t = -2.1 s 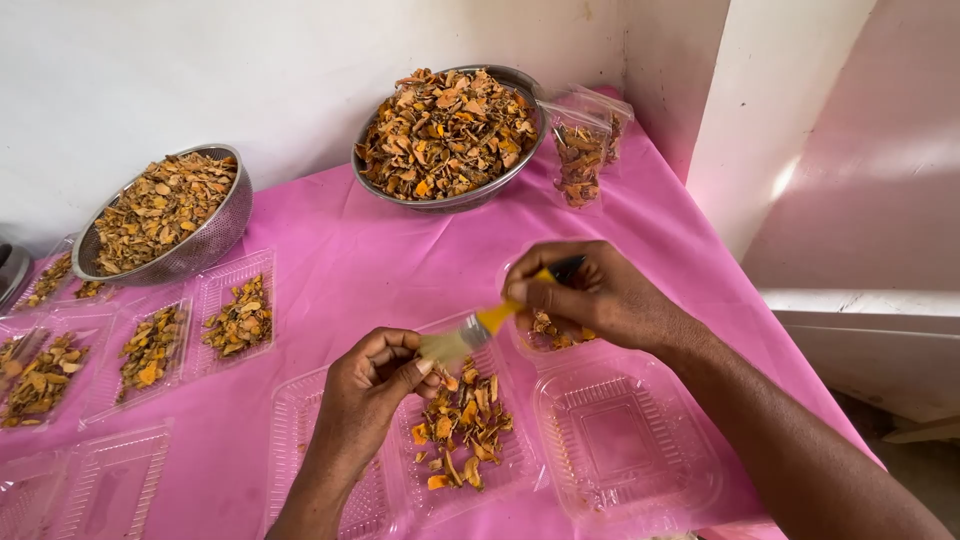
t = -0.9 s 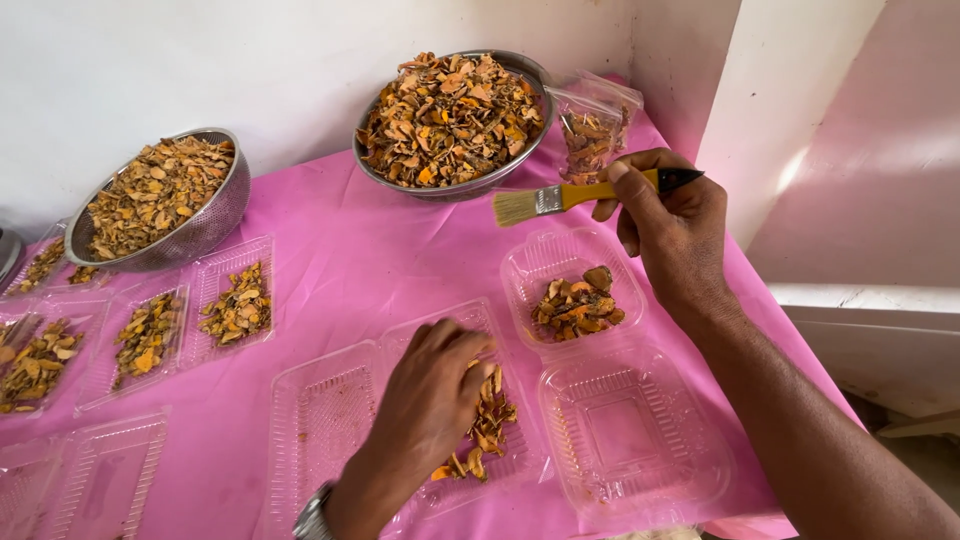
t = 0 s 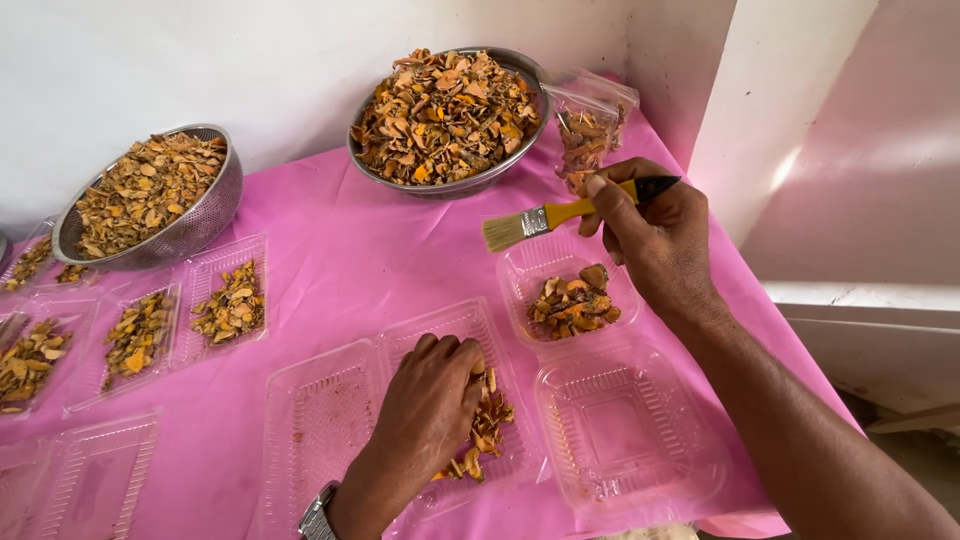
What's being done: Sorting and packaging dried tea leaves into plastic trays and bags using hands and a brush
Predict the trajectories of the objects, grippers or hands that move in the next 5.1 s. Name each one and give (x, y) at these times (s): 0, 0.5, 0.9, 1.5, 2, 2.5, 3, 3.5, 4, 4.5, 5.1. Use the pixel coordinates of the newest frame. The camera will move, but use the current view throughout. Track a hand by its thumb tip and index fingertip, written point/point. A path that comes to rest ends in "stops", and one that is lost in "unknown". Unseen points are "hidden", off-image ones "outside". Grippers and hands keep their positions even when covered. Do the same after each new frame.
yellow-handled paintbrush: (578, 208) (535, 268) (500, 319) (499, 324) (508, 316) (514, 300) (520, 276) (599, 181) (581, 196) (509, 283) (501, 301)
dried tan leaf sliver: hidden (445, 370) (419, 351) (416, 352) (421, 348) (432, 356) (450, 356) (553, 292) hidden hidden hidden
left hand: (473, 389)/(477, 371) (444, 377)/(456, 356) (416, 355)/(421, 333) (414, 359)/(422, 335) (422, 355)/(427, 329) (430, 362)/(438, 327) (442, 357)/(432, 328) (571, 305)/(574, 290) (461, 400)/(465, 368) (431, 373)/(436, 351) (437, 365)/(445, 344)
right hand: (592, 178)/(585, 194) (546, 244)/(540, 257) (506, 305)/(497, 313) (507, 307)/(500, 315) (513, 293)/(514, 311) (527, 271)/(515, 283) (538, 257)/(524, 262) (617, 161)/(607, 167) (593, 174)/(587, 183) (524, 263)/(514, 272) (514, 280)/(504, 289)

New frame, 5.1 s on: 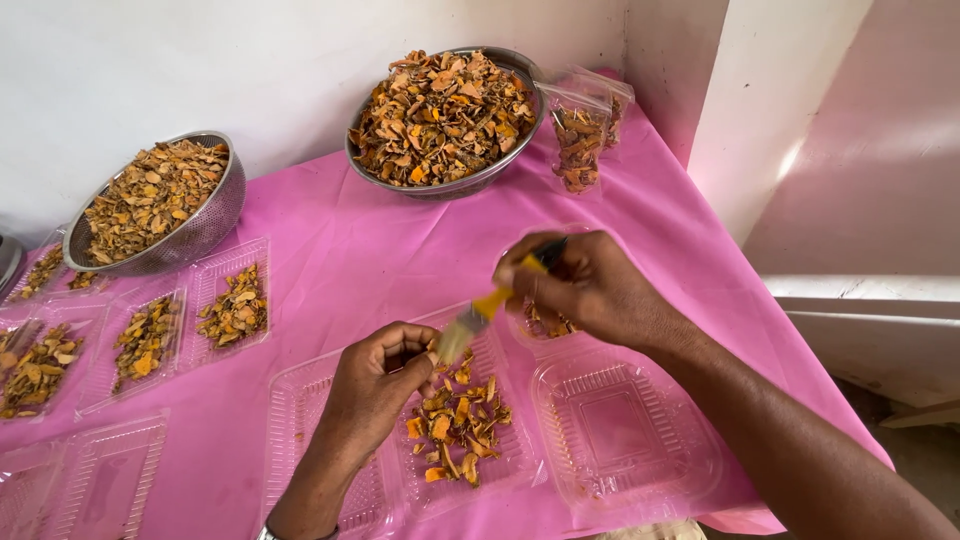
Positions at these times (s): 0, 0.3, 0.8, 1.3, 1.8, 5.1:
yellow-handled paintbrush: (497, 300) (576, 179) (564, 198) (519, 274) (498, 286) hidden
small dried leaf piece: (438, 353) (522, 292) hidden hidden hidden hidden
small dried leaf piece: hidden hidden hidden (427, 391) (429, 352) hidden
left hand: (437, 364)/(444, 344) (512, 308)/(521, 296) (442, 438)/(436, 392) (432, 404)/(434, 393) (430, 361)/(436, 352) unknown
right hand: (508, 279)/(500, 288) (596, 161)/(589, 162) (579, 177)/(572, 188) (541, 248)/(529, 263) (522, 266)/(509, 271) unknown

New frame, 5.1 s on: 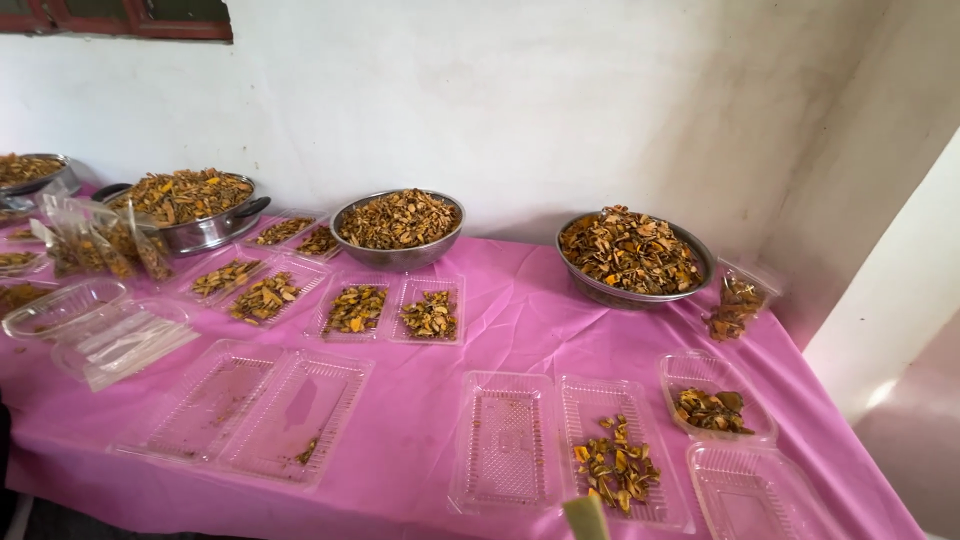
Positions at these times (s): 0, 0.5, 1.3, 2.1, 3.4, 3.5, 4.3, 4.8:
yellow-handled paintbrush: hidden hidden (735, 338) (711, 370) (766, 327) (762, 330) (699, 383) (763, 323)

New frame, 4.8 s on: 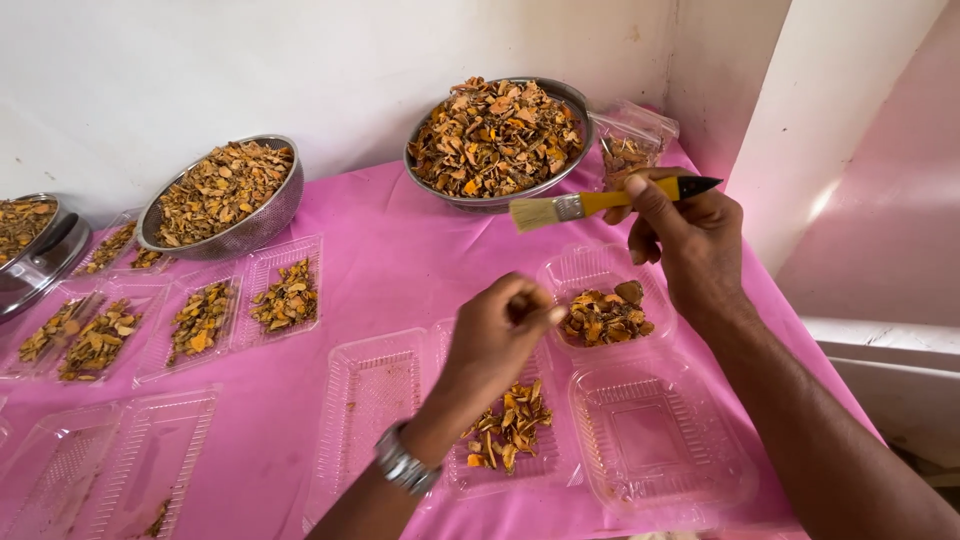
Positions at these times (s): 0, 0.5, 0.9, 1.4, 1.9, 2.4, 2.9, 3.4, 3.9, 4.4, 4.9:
yellow-handled paintbrush: (609, 199) (607, 207) (555, 308) (560, 252) (627, 192) (566, 256) (556, 274) (628, 192) (612, 203) (599, 219) (549, 286)
small dried leaf piece: hidden hidden (479, 370) (502, 352) hidden hidden hidden hidden hidden hidden hidden
dried orange leaf piece: hidden hidden (498, 404) (492, 384) (485, 364) (479, 344) (473, 335) (574, 292) hidden hidden hidden
small dried leaf piece: hidden hidden hidden hidden hidden hidden hidden hidden hidden (497, 368) (474, 344)
left hand: (558, 322)/(552, 310) (510, 422)/(501, 402) (484, 375)/(484, 380) (499, 355)/(502, 358) (508, 373)/(511, 377) (474, 352)/(477, 358) (475, 334)/(474, 347) (562, 310)/(569, 307) (494, 395)/(514, 348) (501, 395)/(495, 376) (475, 340)/(481, 337)
right hand: (631, 183)/(618, 191) (618, 186)/(602, 203) (565, 281)/(555, 290) (586, 235)/(573, 243) (645, 170)/(630, 177) (586, 234)/(571, 237) (567, 259)/(555, 263) (642, 173)/(634, 177) (621, 183)/(609, 196) (606, 200)/(601, 207) (555, 269)/(554, 286)

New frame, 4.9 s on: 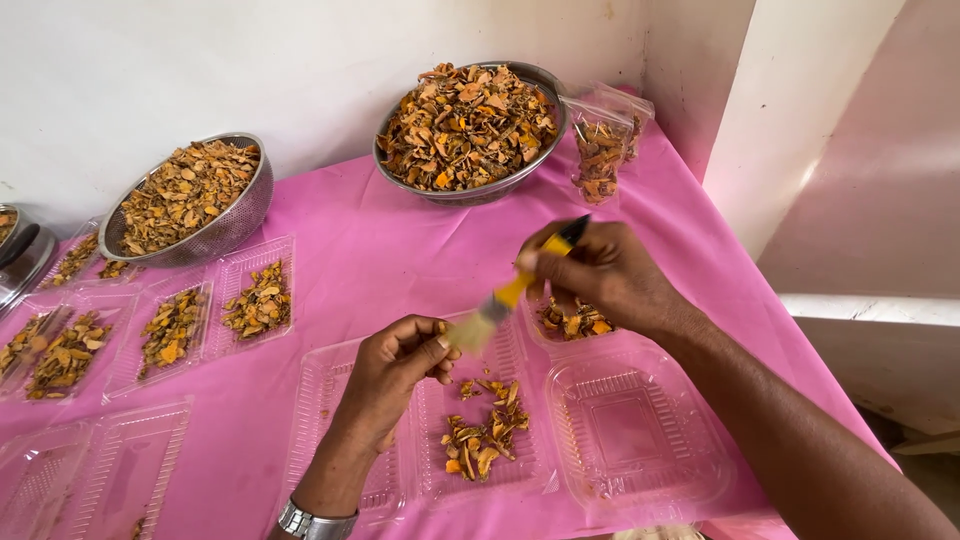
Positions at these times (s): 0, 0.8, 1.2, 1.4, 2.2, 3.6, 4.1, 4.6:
yellow-handled paintbrush: (519, 285) (592, 186) (600, 181) (598, 183) (549, 242) (516, 285) (551, 242) (540, 252)
small dried leaf piece: (450, 345) (537, 291) hidden hidden hidden hidden hidden hidden
left hand: (450, 342)/(457, 337) (536, 313)/(539, 305) (533, 320)/(545, 321) (504, 426)/(512, 369) (479, 379)/(472, 385) (450, 365)/(461, 360) (469, 366)/(476, 348) (459, 337)/(462, 335)
right hand: (524, 268)/(525, 285) (606, 163)/(599, 170) (614, 160)/(609, 164) (611, 164)/(596, 171) (563, 220)/(554, 233) (520, 268)/(521, 287) (554, 210)/(557, 242) (542, 238)/(536, 233)

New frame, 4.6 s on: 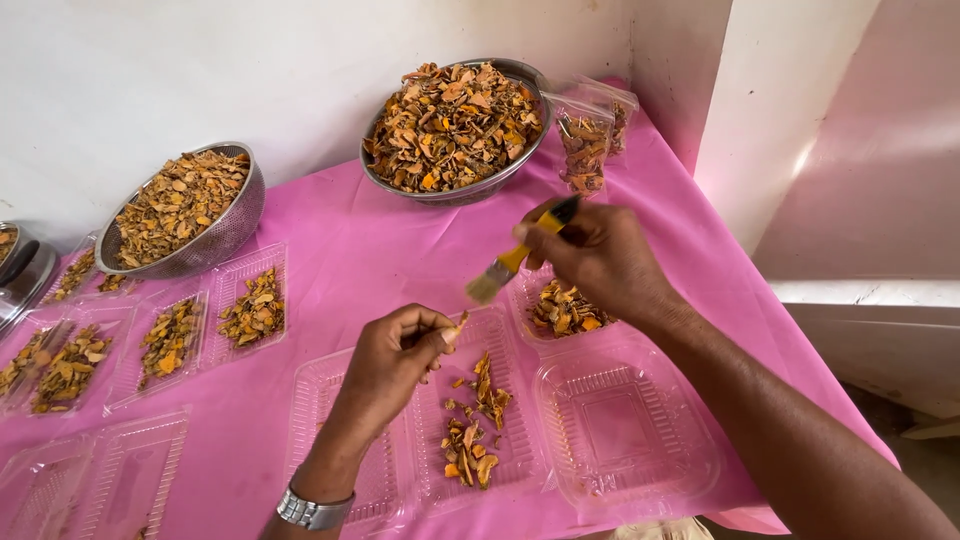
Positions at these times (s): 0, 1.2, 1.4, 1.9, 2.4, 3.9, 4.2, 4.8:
yellow-handled paintbrush: (522, 251) (541, 279) (519, 361) (503, 449) (537, 430) (542, 485) (507, 470) (640, 454)
dried orange leaf piece: hidden (474, 358) (446, 354) (434, 354) (460, 341) hidden hidden hidden
small dried leaf piece: hidden hidden hidden hidden hidden (458, 379) (444, 381) (528, 288)
left hand: (448, 338)/(451, 336) (470, 376)/(475, 368) (442, 357)/(453, 358) (427, 353)/(434, 356) (454, 334)/(462, 333) (448, 393)/(454, 386) (442, 388)/(449, 381) (529, 296)/(535, 299)
right hand: (523, 236)/(518, 231) (551, 277)/(547, 268) (531, 388)/(522, 348) (509, 469)/(508, 435) (550, 466)/(546, 424) (559, 527)/(554, 485) (526, 505)/(523, 466) (667, 500)/(662, 465)

